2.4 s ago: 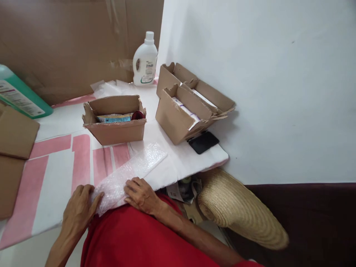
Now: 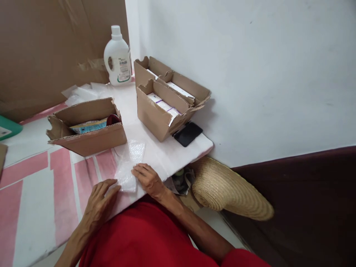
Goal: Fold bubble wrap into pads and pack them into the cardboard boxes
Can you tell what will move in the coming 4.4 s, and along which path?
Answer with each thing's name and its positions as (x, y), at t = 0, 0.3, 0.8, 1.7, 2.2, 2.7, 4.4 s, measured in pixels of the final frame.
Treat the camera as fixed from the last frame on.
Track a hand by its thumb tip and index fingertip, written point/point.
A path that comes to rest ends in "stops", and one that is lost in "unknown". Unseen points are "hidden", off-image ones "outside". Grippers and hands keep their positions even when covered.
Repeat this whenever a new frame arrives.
bubble wrap sheet: (129, 168) (129, 174) (132, 165) (96, 142) (79, 120) (77, 118) outside
cardboard box with colorful packets: (89, 129) (89, 129) (89, 129) (89, 129) (89, 129) (89, 129) outside
left hand: (112, 193)/(120, 187) (120, 190)/(124, 186) (128, 175)/(130, 161) (96, 175)/(102, 162) (83, 127)/(91, 122) (65, 121)/(71, 114) (44, 168)/outside
right hand: (137, 176)/(128, 173) (138, 190)/(132, 177) (139, 169)/(139, 161) (113, 143)/(119, 143) (90, 128)/(95, 127) (99, 113)/(98, 114) (2, 121)/(1, 129)

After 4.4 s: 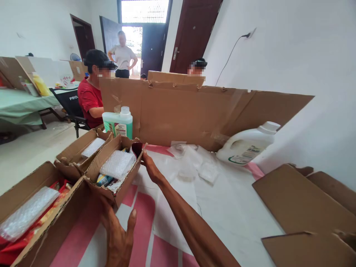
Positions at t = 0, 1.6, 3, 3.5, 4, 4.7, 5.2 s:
cardboard box with white and purple packs: (309, 251) outside hidden hidden outside stops
bubble wrap sheet: hidden hidden (199, 169) (243, 170) hidden hidden hidden
left hand: (136, 215)/(104, 199) outside unknown
right hand: (144, 150)/(134, 149) outside (197, 177)/(195, 163) (261, 175)/(252, 187) unknown

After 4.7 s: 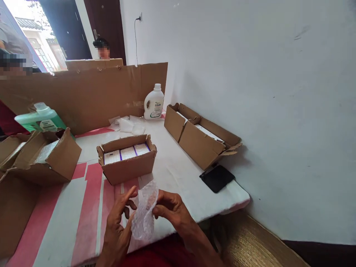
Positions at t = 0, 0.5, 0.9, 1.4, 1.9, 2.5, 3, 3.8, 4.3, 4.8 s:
bubble wrap sheet: (145, 211) (141, 208) (137, 204) (144, 212) (151, 201) (143, 215) (143, 220) (143, 222) (142, 221) (143, 218)
left hand: (135, 209)/(133, 190) (126, 207)/(130, 205) (121, 239)/(134, 229) (161, 252)/(164, 235) (137, 206)/(137, 186) (130, 245)/(125, 211) (110, 248)/(126, 231) (120, 234)/(118, 232) (121, 228)/(118, 226) (121, 231)/(133, 222)
right hand: (152, 209)/(151, 211) (156, 198)/(158, 203) (162, 196)/(162, 195) (184, 189)/(182, 186) (122, 219)/(131, 188) (169, 251)/(163, 210) (176, 232)/(165, 223) (165, 208)/(165, 215) (164, 206)/(167, 213) (165, 205)/(164, 210)

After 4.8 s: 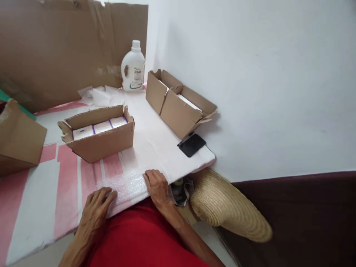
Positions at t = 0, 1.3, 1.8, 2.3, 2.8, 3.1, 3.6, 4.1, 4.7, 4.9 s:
bubble wrap sheet: (125, 188) (131, 180) (133, 178) (136, 178) (136, 180) (139, 178) (140, 172) (139, 176) stops
left hand: (103, 202)/(115, 193) (126, 204)/(125, 190) (125, 204)/(128, 195) (123, 204)/(131, 202) (118, 204)/(126, 199) (124, 198)/(131, 197) (137, 185)/(137, 190) (128, 182)/(127, 170) (130, 192)/(138, 185) (130, 186)/(136, 181)
right hand: (145, 173)/(145, 177) (149, 173)/(149, 176) (155, 175)/(152, 173) (148, 187)/(145, 177) (139, 201)/(140, 188) (136, 201)/(139, 188) (141, 194)/(143, 192) (147, 187)/(147, 190) (143, 197)/(146, 181) (145, 191)/(146, 182)

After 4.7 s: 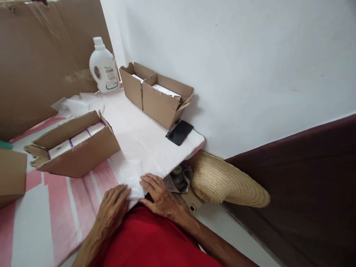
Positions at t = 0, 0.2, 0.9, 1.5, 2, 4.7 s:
cardboard box with white and purple packs: (77, 145) (77, 145) (77, 145) (77, 145) (77, 145) outside
bubble wrap sheet: (131, 180) (131, 179) (133, 176) (129, 177) (59, 141) outside
left hand: (124, 199)/(131, 190) (122, 193)/(128, 186) (137, 188)/(135, 170) (130, 193)/(125, 175) (62, 187)/(40, 172) unknown
right hand: (139, 200)/(138, 184) (139, 194)/(139, 185) (137, 171)/(136, 160) (132, 167)/(139, 167) (67, 132)/(73, 131) outside

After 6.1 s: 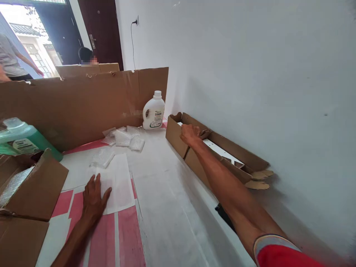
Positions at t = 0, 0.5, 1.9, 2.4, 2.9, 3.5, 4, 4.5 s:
cardboard box with a white carton: (184, 134) (153, 152) (132, 183) stops
bubble wrap sheet: (102, 159) (100, 159) outside outside outside (125, 247) outside (134, 254)
left hand: (109, 188)/(101, 175) (103, 161)/(100, 158) unknown
right hand: (183, 135)/(182, 132) (161, 155)/(159, 159) outside unknown

